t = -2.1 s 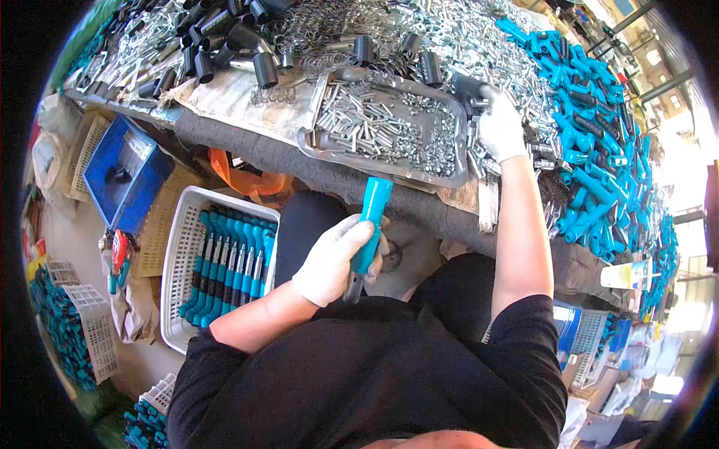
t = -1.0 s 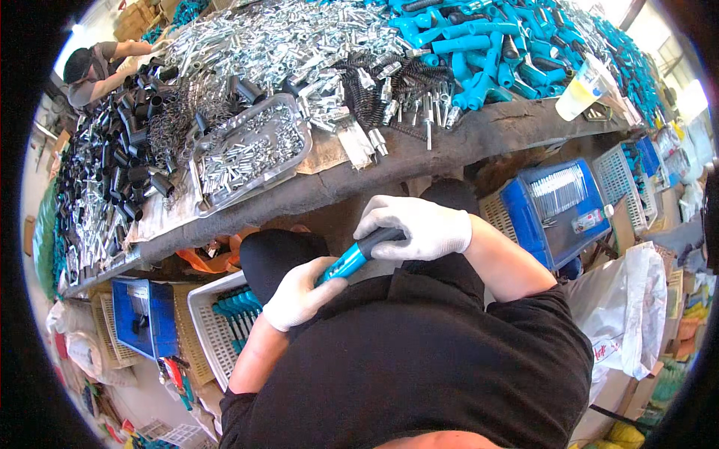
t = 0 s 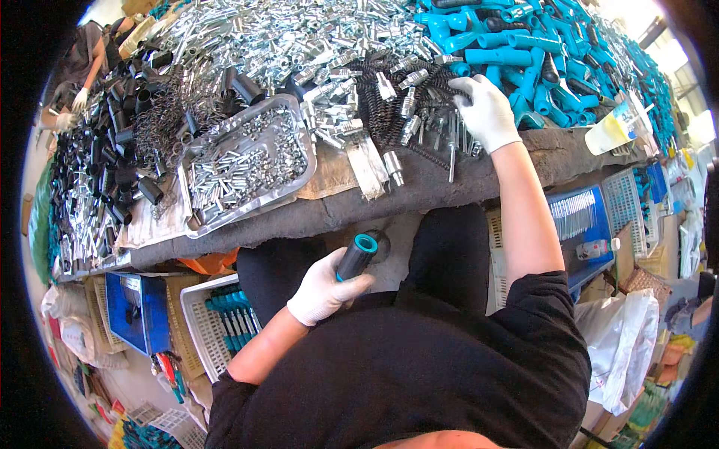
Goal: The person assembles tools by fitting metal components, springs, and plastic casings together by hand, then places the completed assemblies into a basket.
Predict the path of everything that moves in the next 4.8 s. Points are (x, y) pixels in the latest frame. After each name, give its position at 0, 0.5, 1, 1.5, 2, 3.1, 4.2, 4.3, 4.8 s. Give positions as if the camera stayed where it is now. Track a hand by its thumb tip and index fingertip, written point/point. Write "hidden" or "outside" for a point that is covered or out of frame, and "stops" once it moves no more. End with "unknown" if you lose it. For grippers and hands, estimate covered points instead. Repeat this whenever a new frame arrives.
teal tool barrel with metal tube: (346, 271) (340, 276) (331, 284) (338, 304) (344, 298) (352, 305) hidden hidden hidden
black ribbed plastic sleeve: (356, 258) (343, 264) (333, 273) (344, 293) (348, 290) (373, 290) (374, 286) (365, 282) (378, 294)
black coil spring: hidden hidden (416, 132) (379, 284) (357, 266) (403, 265) hidden hidden hidden
teal pistol-grip handle: hidden hidden hidden hidden hidden (449, 228) (436, 281) (429, 259) (429, 252)
left hand: (372, 282)/(362, 266) (363, 285)/(353, 277) (353, 293)/(348, 286) (360, 313)/(354, 298) (366, 313)/(359, 297) (386, 317)/(375, 297) (370, 307)/(354, 291) (370, 307)/(356, 291) (370, 312)/(358, 297)
right hand: (457, 97)/(454, 86) (451, 91)/(447, 84) (417, 126)/(416, 112) (375, 288)/(380, 276) (467, 147)/(461, 113) (454, 253)/(456, 191) (433, 274)/(419, 239) (435, 258)/(421, 223) (431, 247)/(428, 261)

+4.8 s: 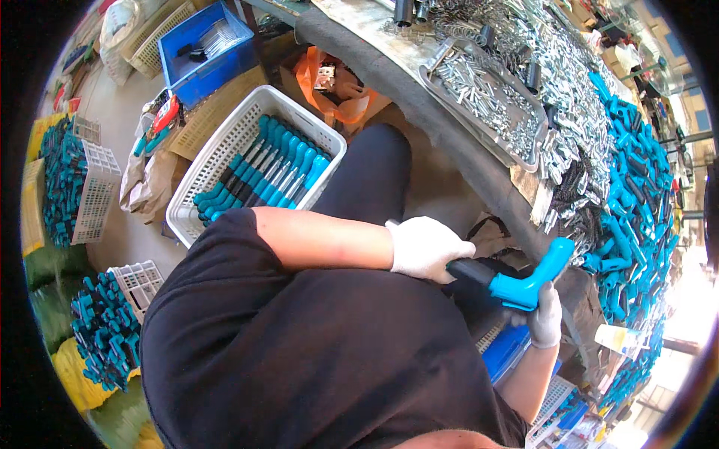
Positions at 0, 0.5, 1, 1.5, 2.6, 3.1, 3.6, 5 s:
teal tool barrel with metal tube: hidden hidden hidden hidden (383, 258) (407, 217) hidden hidden
black ribbed plastic sleeve: (472, 273) (467, 263) (462, 256) (459, 259) (435, 284) (450, 245) (451, 254) (443, 250)
teal pistol-grip handle: (532, 283) (527, 274) (514, 290) (532, 262) (501, 306) (504, 282) (519, 262) (470, 272)
left hand: (450, 278)/(453, 260) (449, 280)/(447, 261) (445, 269)/(446, 247) (444, 276)/(441, 256) (401, 297)/(408, 291) (429, 246)/(440, 229) (432, 263)/(439, 245) (435, 261)/(442, 248)
right hand: (547, 282)/(515, 287) (512, 294)/(535, 258) (531, 273)/(521, 257) (526, 268)/(517, 276) (508, 293)/(510, 288) (508, 278)/(488, 287) (527, 258)/(508, 276) (534, 300)/(532, 255)

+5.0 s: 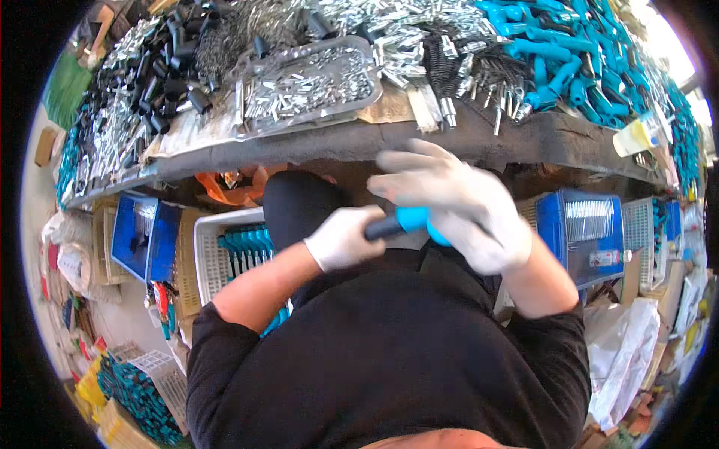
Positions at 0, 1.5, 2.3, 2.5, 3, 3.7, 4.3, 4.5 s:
teal tool barrel with metal tube: hidden (311, 155) (385, 199) (391, 217) (392, 224) (388, 230) (384, 224) (382, 227)
black ribbed plastic sleeve: (383, 227) (378, 163) hidden hidden hidden hidden hidden hidden
teal pistol-grip handle: (425, 221) (432, 180) (269, 223) (267, 237) (260, 248) (258, 250) stops
metal nozzle tip: (448, 112) (448, 112) (437, 176) (427, 199) (430, 209) (425, 215) (413, 216) (420, 212)
left hand: (384, 240)/(381, 226) (314, 157)/(334, 129) (406, 208)/(392, 204) (405, 231)/(390, 227) (409, 246)/(391, 230) (399, 247)/(381, 232) (397, 243)/(380, 229) (393, 245)/(377, 232)
right hand: (435, 226)/(394, 186) (439, 172)/(433, 159) (433, 189)/(429, 173) (428, 211)/(420, 194) (426, 219)/(421, 204) (419, 213)/(416, 200) (410, 213)/(405, 209) (411, 207)/(405, 200)

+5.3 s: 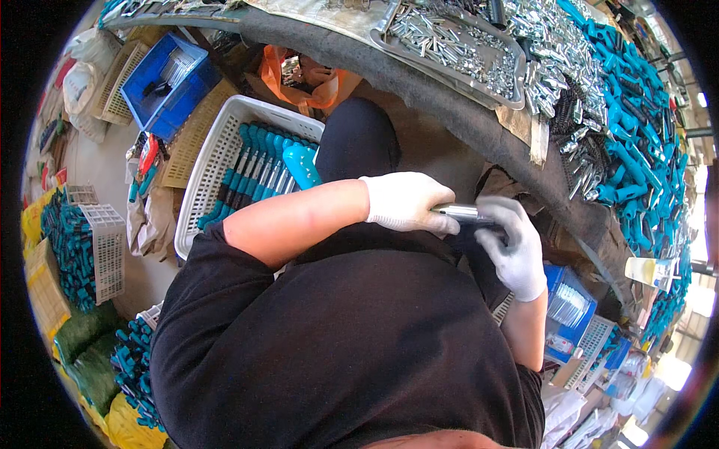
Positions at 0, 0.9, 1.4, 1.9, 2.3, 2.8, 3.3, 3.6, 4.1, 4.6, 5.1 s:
teal tool barrel with metal tube: (447, 211) (441, 118) (441, 161) (444, 199) (450, 198) hidden hidden hidden (480, 209) (420, 201) (466, 220)
black ribbed plastic sleeve: hidden (457, 181) (466, 183) (456, 207) (460, 204) hidden hidden hidden (488, 220) (442, 211) (480, 239)
teal pistol-grip handle: (301, 166) (447, 215) (496, 214) (474, 215) (475, 213) hidden hidden hidden (525, 267) (480, 259) (503, 283)
metal nozzle tip: (485, 218) (380, 13) (409, 134) hidden hidden hidden hidden hidden hidden hidden hidden
left hand: (454, 236)/(436, 214) (449, 74)/(456, 105) (439, 147)/(432, 174) (437, 151)/(439, 154) (448, 155)/(439, 162) (460, 230)/(474, 208) (485, 209)/(485, 187) (447, 178)/(449, 167) (461, 173)/(448, 172) (440, 175)/(407, 172) (474, 180)/(434, 177)
right hand: (487, 218)/(485, 210) (444, 248)/(482, 181) (483, 222)/(491, 198) (470, 222)/(478, 209) (470, 217)/(477, 208) (422, 219)/(430, 210) (425, 216)/(442, 206) (448, 212)/(461, 200) (516, 272)/(512, 259) (477, 267)/(476, 247) (503, 280)/(499, 267)

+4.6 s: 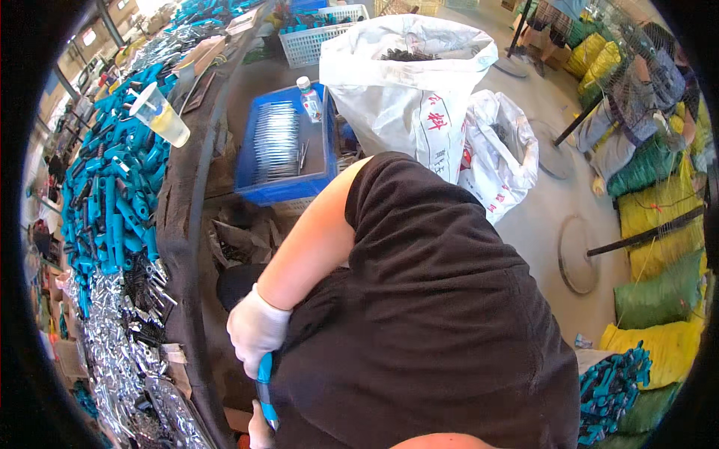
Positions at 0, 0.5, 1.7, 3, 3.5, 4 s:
teal tool barrel with metal tube: (270, 413) (253, 385) hidden outside outside (381, 426)
black ribbed plastic sleeve: (264, 392) (257, 359) hidden outside outside (366, 432)
teal pistol-grip handle: (264, 365) (264, 325) (267, 391) outside outside (342, 445)
left hand: (250, 392)/(268, 406) (231, 388)/(253, 401) (278, 406)/(282, 401) outside outside outside
right hand: (270, 364)/(259, 375) (259, 341)/(259, 333) (279, 384)/(259, 376) (281, 366)/(273, 366) (284, 372)/(277, 371) (285, 370)/(280, 369)

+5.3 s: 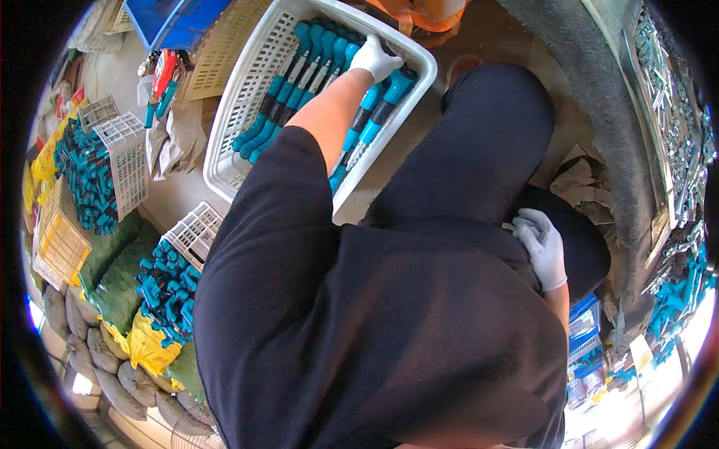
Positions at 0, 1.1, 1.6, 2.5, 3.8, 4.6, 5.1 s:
black ribbed plastic sleeve: (361, 118) (361, 99) hidden hidden hidden hidden hidden
left hand: (403, 59)/(378, 41) (381, 118)/(371, 90) (364, 113)/(366, 102) (502, 127)/(506, 122) (492, 91)/(493, 85) (552, 138)/(549, 126) (545, 176)/(540, 162)
right hand: (521, 228)/(521, 212) (519, 223)/(520, 209) (504, 231)/(506, 214) (511, 229)/(515, 221) (523, 230)/(527, 221) (559, 282)/(577, 282) (559, 283)/(575, 285)

